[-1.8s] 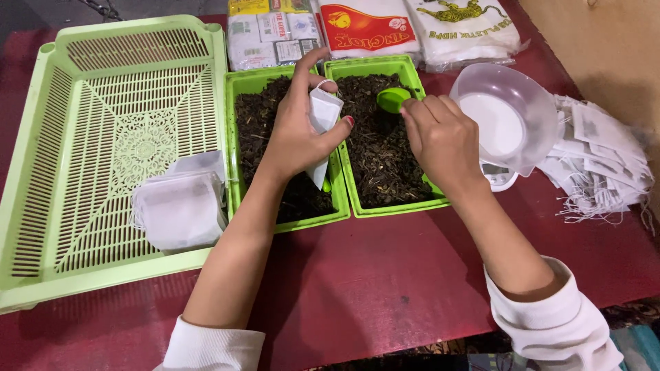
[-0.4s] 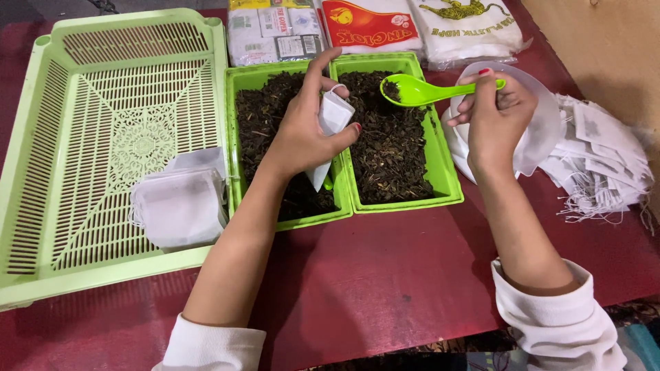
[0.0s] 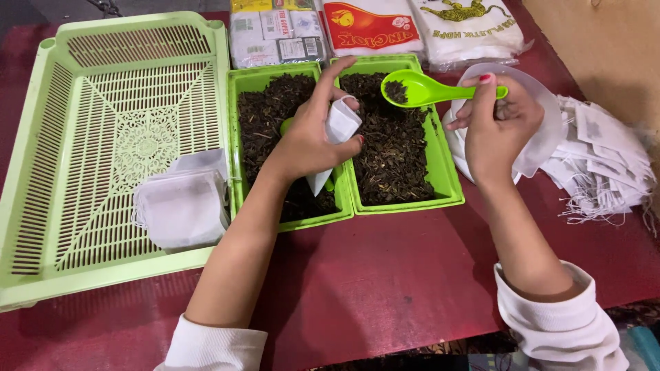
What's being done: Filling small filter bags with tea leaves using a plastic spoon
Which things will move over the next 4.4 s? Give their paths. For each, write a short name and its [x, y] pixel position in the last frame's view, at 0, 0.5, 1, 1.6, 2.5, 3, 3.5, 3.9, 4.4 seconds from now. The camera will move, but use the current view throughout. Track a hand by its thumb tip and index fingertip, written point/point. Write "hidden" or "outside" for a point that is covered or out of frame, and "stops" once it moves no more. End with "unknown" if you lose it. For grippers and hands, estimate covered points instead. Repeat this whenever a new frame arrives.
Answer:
green plastic spoon: [435, 92] [407, 118] [404, 120] [405, 118] [399, 117] [393, 117] [404, 123] [401, 130] [397, 138]
white filter bag: [336, 132] [346, 142] [347, 143] [347, 143] [345, 144] [343, 143] [327, 130] [311, 134] [314, 127]
left hand: [355, 142]/[353, 60] [359, 155]/[373, 69] [362, 156]/[368, 65] [364, 155]/[366, 60] [363, 154]/[362, 59] [364, 154]/[357, 57] [348, 126]/[318, 32] [298, 122]/[325, 9] [305, 100]/[288, 21]
right hand: [488, 74]/[463, 87] [448, 112]/[432, 117] [438, 120]/[426, 120] [444, 121]/[428, 120] [432, 131]/[421, 126] [421, 137]/[411, 131] [430, 106]/[420, 117] [420, 132]/[420, 129] [344, 183]/[345, 164]

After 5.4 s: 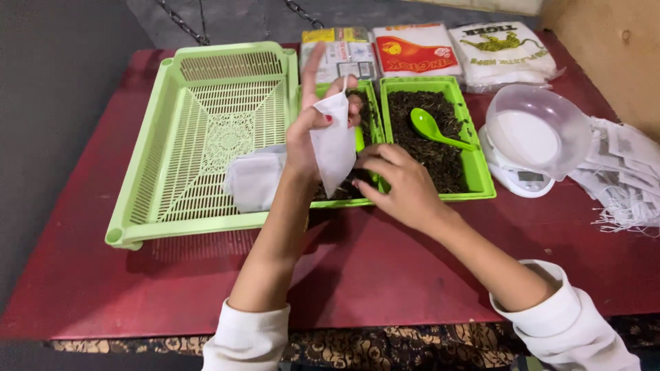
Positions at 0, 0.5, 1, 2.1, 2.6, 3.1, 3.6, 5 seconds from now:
green plastic spoon: [437, 134] [437, 134] [437, 134] [437, 134] [437, 134] [437, 127] [453, 99] [432, 126]
white filter bag: [334, 142] [366, 140] [391, 122] [388, 127] [376, 156] [354, 132] [362, 137] [367, 137]
left hand: [329, 126]/[323, 45] [365, 139]/[354, 75] [398, 155]/[386, 142] [399, 153]/[391, 143] [394, 174]/[405, 119] [368, 140]/[346, 99] [377, 147]/[357, 100] [381, 148]/[362, 99]
right hand: [355, 181]/[358, 168] [380, 163]/[375, 149] [420, 140]/[415, 135] [409, 147]/[406, 143] [401, 164]/[397, 167] [447, 147]/[461, 138] [464, 108]/[464, 109] [447, 127]/[439, 133]

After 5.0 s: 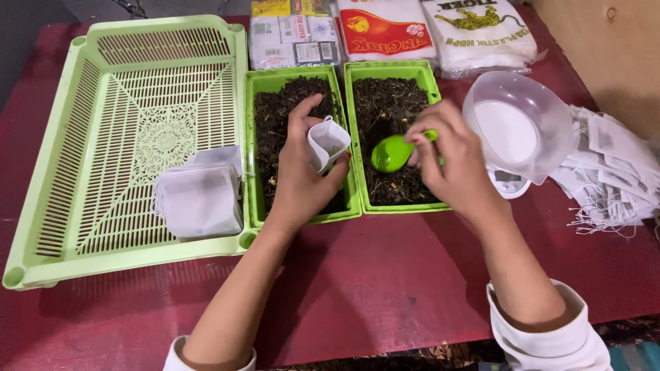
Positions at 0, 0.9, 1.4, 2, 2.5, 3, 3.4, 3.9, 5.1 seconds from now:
green plastic spoon: [403, 147] [390, 157] [388, 149] [407, 135] [410, 138] [421, 122] [420, 121] [402, 135] [425, 124]
right hand: [422, 133]/[412, 141] [405, 139]/[398, 146] [392, 146]/[391, 151] [413, 127]/[417, 130] [444, 113]/[426, 126] [465, 107]/[445, 114] [455, 108]/[438, 115] [418, 125]/[408, 125] [468, 102]/[441, 114]

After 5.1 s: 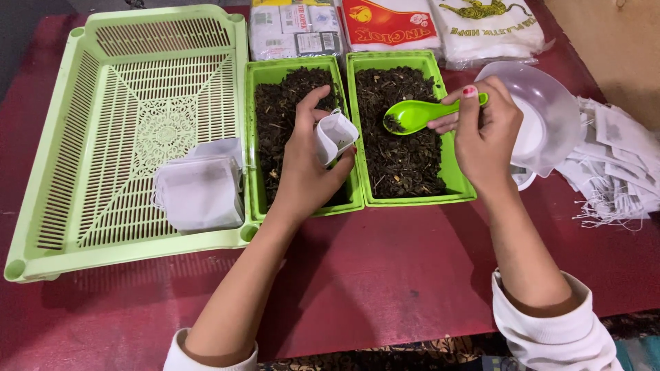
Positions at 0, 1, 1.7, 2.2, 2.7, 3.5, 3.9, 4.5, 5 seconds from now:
green plastic spoon: [430, 112] [413, 139] [421, 122] [426, 101] [408, 117] [431, 106] [441, 90] [432, 109] [440, 103]
white filter bag: [335, 138] [349, 152] [344, 143] stops
left hand: [348, 152]/[327, 91] [355, 173]/[353, 101] [355, 158]/[345, 98] stops
right hand: [473, 91]/[445, 104] [462, 146]/[436, 138] [451, 173]/[429, 142] [443, 98]/[431, 101] [431, 108]/[415, 119] [469, 93]/[443, 103] [453, 89]/[447, 97] [475, 87]/[447, 106] [462, 92]/[453, 103]

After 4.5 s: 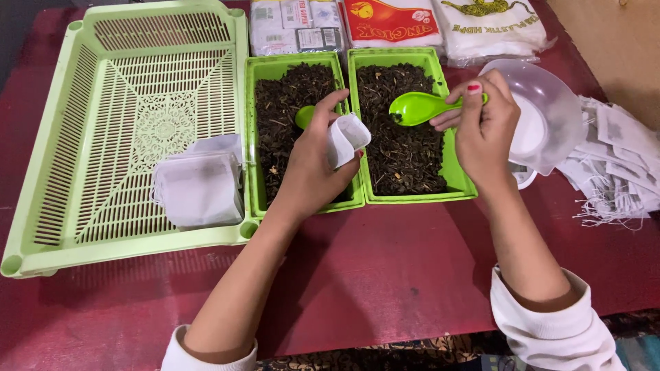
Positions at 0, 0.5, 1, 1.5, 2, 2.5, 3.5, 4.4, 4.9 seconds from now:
green plastic spoon: [434, 106] [443, 100] [442, 100] [453, 98] [441, 102] [444, 112] [452, 111] stops
left hand: [355, 157]/[346, 93] [358, 158]/[348, 95] [358, 157]/[348, 95] [358, 159]/[349, 95] [357, 158]/[347, 96] [356, 158]/[348, 96] [356, 159]/[347, 96] [353, 160]/[354, 104] [354, 158]/[354, 104]
right hand: [478, 84]/[449, 104] [464, 89]/[455, 100] [467, 83]/[452, 101] [488, 77]/[467, 98] [455, 92]/[455, 102] [484, 77]/[461, 103] [508, 68]/[478, 98] [481, 82]/[460, 104] [493, 74]/[468, 100]

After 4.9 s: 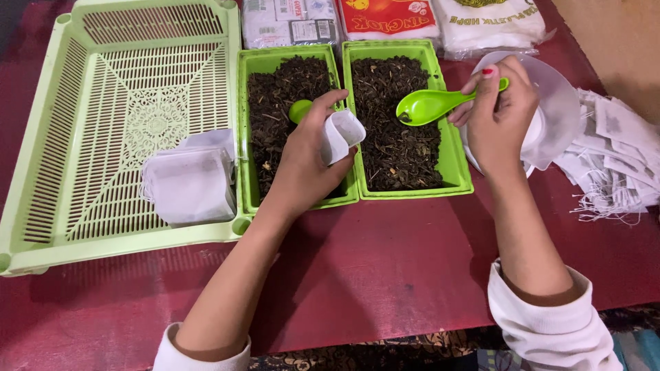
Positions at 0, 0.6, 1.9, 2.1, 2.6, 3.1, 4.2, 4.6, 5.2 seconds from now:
green plastic spoon: [447, 101] [439, 106] [447, 109] [438, 109] [424, 118] [430, 110] [397, 123] [396, 121] [446, 77]
left hand: [349, 153]/[348, 97] [349, 153]/[347, 97] [350, 152]/[346, 95] [349, 154]/[346, 96] [350, 154]/[344, 96] [352, 151]/[346, 90] [353, 149]/[348, 91] [352, 146]/[341, 84] [350, 144]/[337, 86]
right hand: [490, 66]/[465, 93] [484, 66]/[460, 92] [496, 65]/[468, 97] [481, 73]/[458, 98] [456, 80]/[440, 112] [487, 70]/[454, 97] [424, 165]/[397, 144] [439, 171]/[403, 147] [496, 133]/[454, 109]

